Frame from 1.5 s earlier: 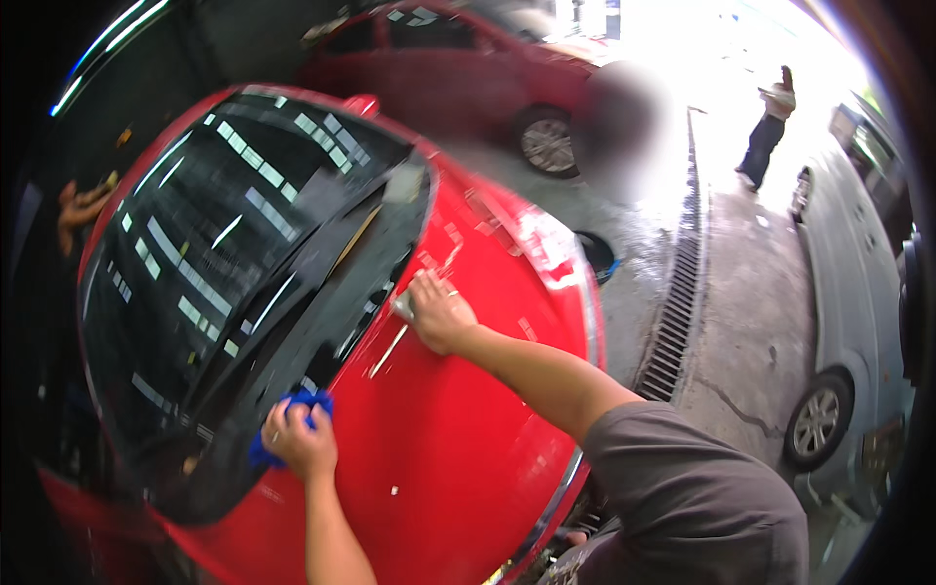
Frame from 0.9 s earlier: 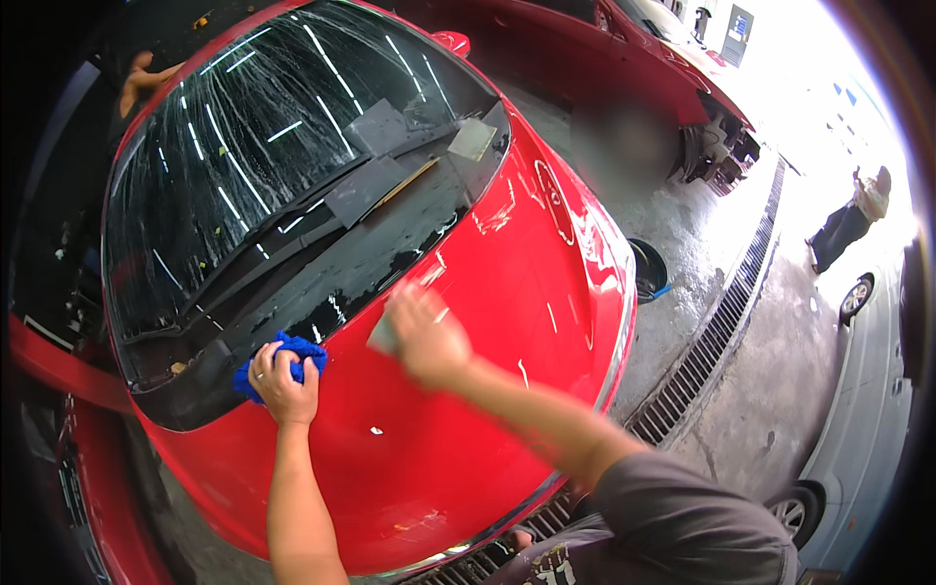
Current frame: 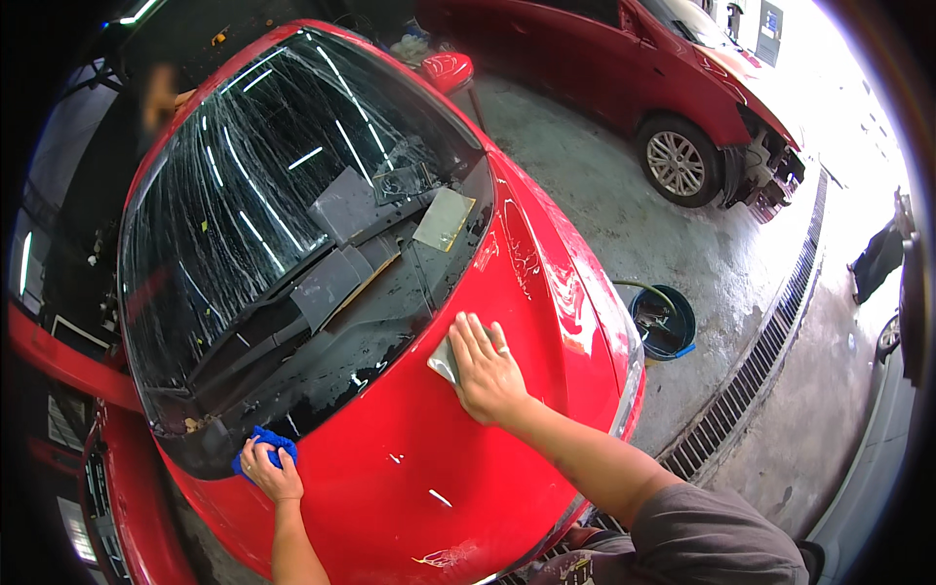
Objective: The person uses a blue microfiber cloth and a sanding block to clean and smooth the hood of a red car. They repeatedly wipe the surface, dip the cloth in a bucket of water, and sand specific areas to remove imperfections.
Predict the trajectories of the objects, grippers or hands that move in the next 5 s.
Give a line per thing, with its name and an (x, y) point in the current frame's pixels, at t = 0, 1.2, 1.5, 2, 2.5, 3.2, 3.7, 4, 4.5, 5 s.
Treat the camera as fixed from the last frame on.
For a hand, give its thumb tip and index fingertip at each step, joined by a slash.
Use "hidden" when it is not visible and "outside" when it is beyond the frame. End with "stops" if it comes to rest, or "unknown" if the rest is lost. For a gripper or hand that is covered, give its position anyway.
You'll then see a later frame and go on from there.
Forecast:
blue microfiber cloth: (266, 449) (265, 446) (275, 445) (231, 478) (233, 477) (270, 475) (343, 393) (344, 393) (268, 463) (216, 475)
gray sanding block: (446, 358) (496, 266) (390, 395) (399, 388) (387, 398) (341, 443) (423, 371) (436, 353) (460, 332) (380, 428)
left hand: (280, 448)/(269, 448) (279, 444)/(270, 444) (301, 433)/(286, 439) (241, 470)/(238, 475) (245, 468)/(240, 474) (304, 470)/(286, 465) (400, 389)/(389, 392) (392, 395)/(381, 400) (291, 450)/(282, 456) (236, 470)/(231, 475)
right hand: (461, 371)/(458, 329) (491, 286)/(496, 245) (394, 408)/(400, 365) (394, 404)/(395, 370) (385, 413)/(385, 384) (359, 451)/(351, 414) (435, 376)/(434, 337) (444, 372)/(445, 336) (449, 341)/(473, 308) (371, 432)/(372, 401)

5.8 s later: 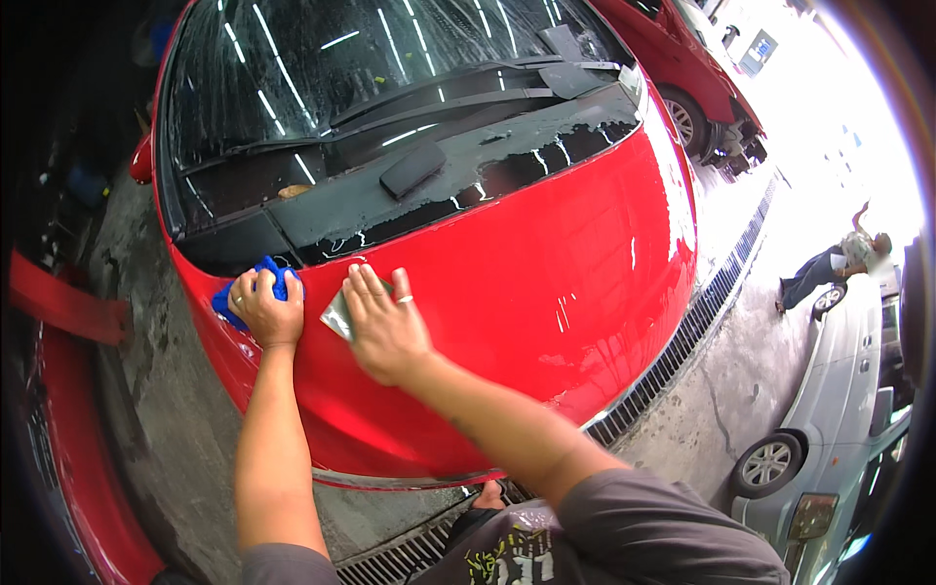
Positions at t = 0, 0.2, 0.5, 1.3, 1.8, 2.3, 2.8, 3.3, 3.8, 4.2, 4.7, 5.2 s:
blue microfiber cloth: (254, 290) (253, 294) (260, 287) (256, 296) (259, 292) (254, 293) (263, 316) (278, 303) (251, 313) (200, 306) (207, 298) (436, 351)
gray sanding block: (342, 314) (552, 213) (347, 306) (383, 294) (360, 297) (442, 256) (602, 157) (453, 246) (453, 254) (513, 244) (467, 279) (692, 390)
left hand: (285, 272)/(270, 278) (286, 276)/(272, 285) (287, 272)/(271, 278) (286, 278)/(270, 288) (295, 274)/(281, 286) (288, 269)/(272, 275) (280, 293)/(263, 297) (303, 278)/(284, 282) (297, 288)/(280, 294) (236, 285)/(224, 289) (237, 273)/(222, 267) (516, 362)/(507, 360)
right hand: (367, 320)/(362, 269) (540, 215)/(549, 189) (365, 320)/(356, 273) (406, 307)/(389, 263) (382, 311)/(372, 266) (456, 274)/(458, 230) (598, 159)/(608, 149) (467, 262)/(469, 217) (458, 273)/(467, 225) (513, 269)/(508, 224) (469, 295)/(470, 256) (694, 388)/(705, 380)

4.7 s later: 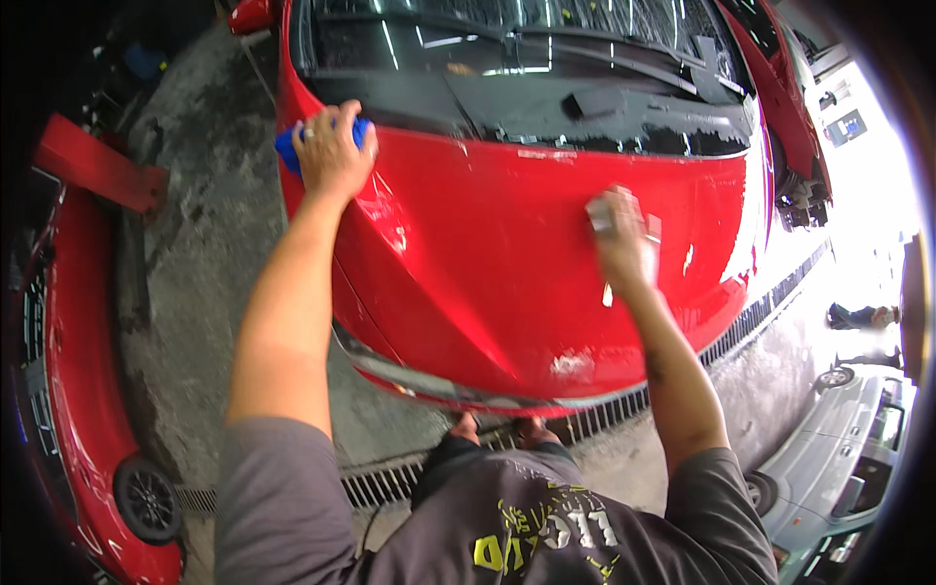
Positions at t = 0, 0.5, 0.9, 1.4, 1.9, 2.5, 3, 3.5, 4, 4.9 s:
blue microfiber cloth: (322, 140) (558, 267) (530, 348) (341, 167) (387, 241) (334, 271) (336, 273) (342, 266) (324, 262) (325, 270)
gray sanding block: (603, 214) (724, 391) (727, 352) (676, 394) (478, 330) (462, 335) (534, 370) (484, 359) (494, 343) (513, 311)
left hand: (370, 125)/(354, 113) (624, 302)/(617, 298) (573, 383)/(579, 360) (400, 163)/(383, 161) (446, 263)/(427, 245) (373, 247)/(337, 238) (387, 241)/(349, 234) (383, 244)/(348, 238) (354, 246)/(332, 239) (337, 241)/(310, 246)
right hand: (601, 228)/(612, 195) (727, 389)/(736, 387) (734, 356)/(738, 357) (678, 406)/(689, 370) (488, 370)/(464, 341) (461, 375)/(439, 346) (531, 401)/(506, 381) (481, 390)/(461, 367) (379, 271)/(369, 235) (511, 354)/(500, 322)

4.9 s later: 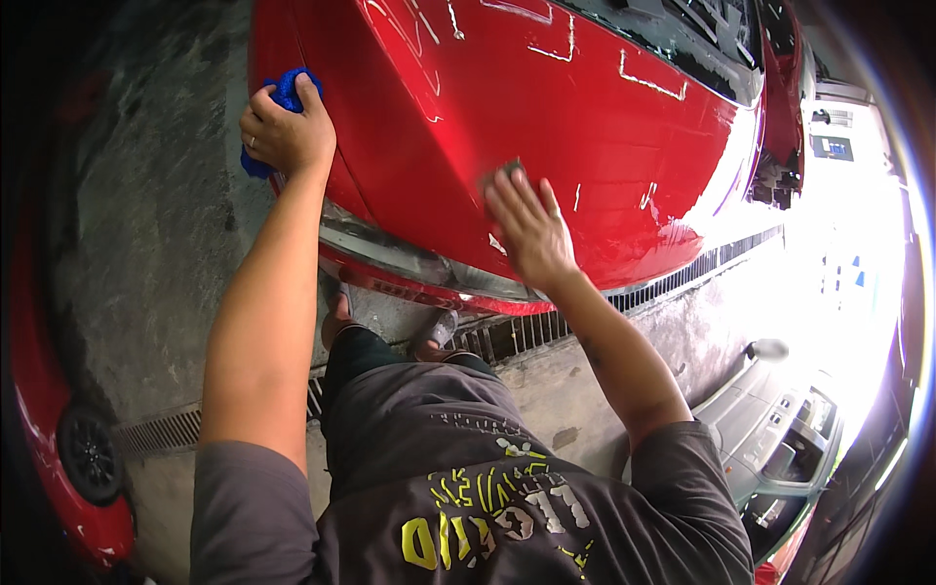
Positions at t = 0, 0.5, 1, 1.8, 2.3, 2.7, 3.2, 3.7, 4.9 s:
blue microfiber cloth: (281, 117) (280, 125) (294, 119) (391, 79) (556, 207) (316, 75) (298, 119) (307, 121) (294, 124)
gray sanding block: (505, 178) (459, 125) outside (597, 316) (657, 331) (535, 199) (445, 172) outside outside
left hand: (305, 80)/(267, 90) (306, 94)/(270, 103) (326, 92)/(287, 99) (472, 85)/(457, 70) (565, 274)/(563, 271) (368, 60)/(334, 50) (329, 97)/(292, 96) (353, 103)/(315, 97) (345, 106)/(307, 102)
right hand: (496, 227)/(488, 189) (434, 194)/(449, 128) (350, 11)/outside (613, 319)/(612, 303) (660, 333)/(667, 329) (549, 235)/(551, 221) (458, 205)/(452, 154) outside (395, 7)/outside

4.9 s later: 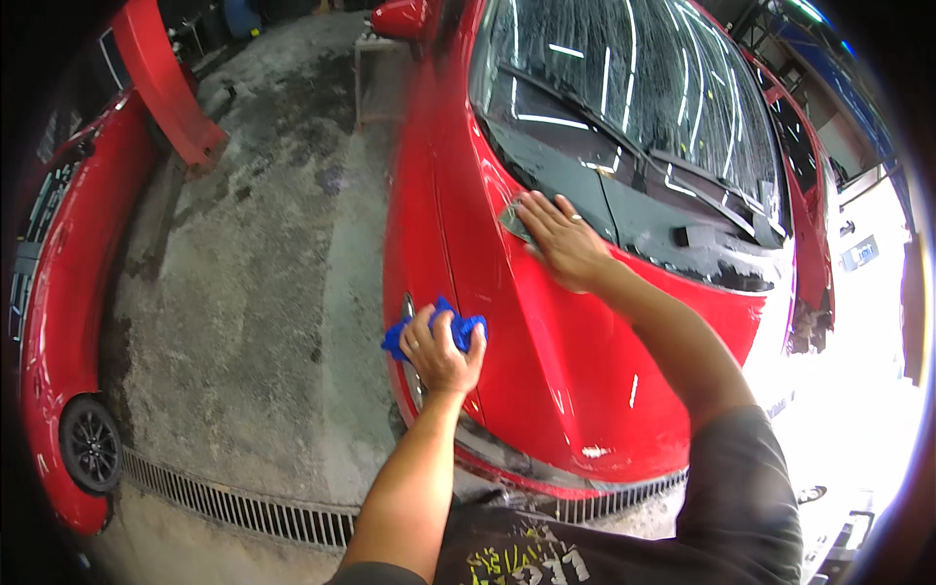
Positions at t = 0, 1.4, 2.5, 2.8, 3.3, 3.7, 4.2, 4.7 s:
blue microfiber cloth: (434, 329) (426, 331) (443, 324) (443, 327) (450, 330) (438, 325) (429, 304) (653, 423)
gray sanding block: (518, 221) (464, 192) (532, 233) (536, 226) (499, 179) (595, 453) (595, 484) (654, 496)
left hand: (477, 327)/(448, 313) (468, 328)/(438, 315) (470, 320)/(442, 308) (480, 323)/(452, 309) (485, 324)/(457, 310) (463, 311)/(433, 301) (447, 298)/(418, 285) (657, 421)/(666, 415)
right hand: (525, 246)/(522, 204) (462, 213)/(473, 177) (548, 273)/(548, 228) (547, 256)/(542, 213) (507, 209)/(507, 167) (586, 469)/(591, 436) (590, 501)/(598, 474) (649, 501)/(658, 491)

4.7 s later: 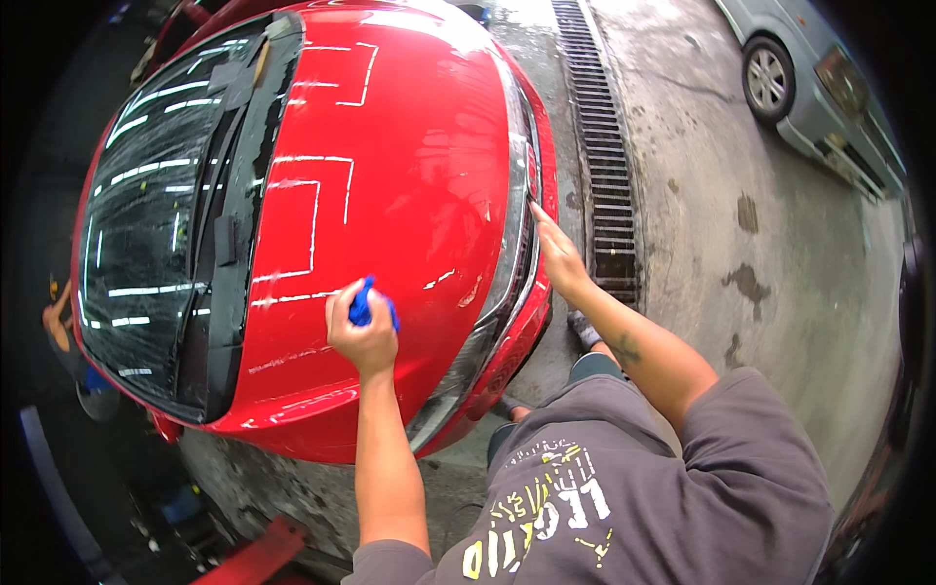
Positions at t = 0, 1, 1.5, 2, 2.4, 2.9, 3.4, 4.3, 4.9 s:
blue microfiber cloth: (369, 306) (346, 225) (349, 221) (342, 223) (344, 221) (345, 223) (339, 154) (336, 155) (345, 148)
gray sanding block: (535, 214) (467, 308) (438, 349) (449, 346) (453, 330) (471, 308) (486, 251) (467, 252) (454, 253)
left hand: (369, 296)/(360, 289) (376, 239)/(369, 219) (381, 238)/(373, 220) (376, 237)/(370, 215) (372, 237)/(366, 216) (379, 238)/(369, 217) (365, 159)/(349, 160) (372, 152)/(356, 146) (377, 148)/(361, 141)
right hand: (535, 228)/(535, 202) (411, 345)/(431, 301) (408, 372)/(431, 327) (416, 364)/(451, 325) (430, 342)/(461, 304) (443, 325)/(471, 282) (452, 281)/(474, 232) (431, 217)/(456, 175) (432, 277)/(447, 228)

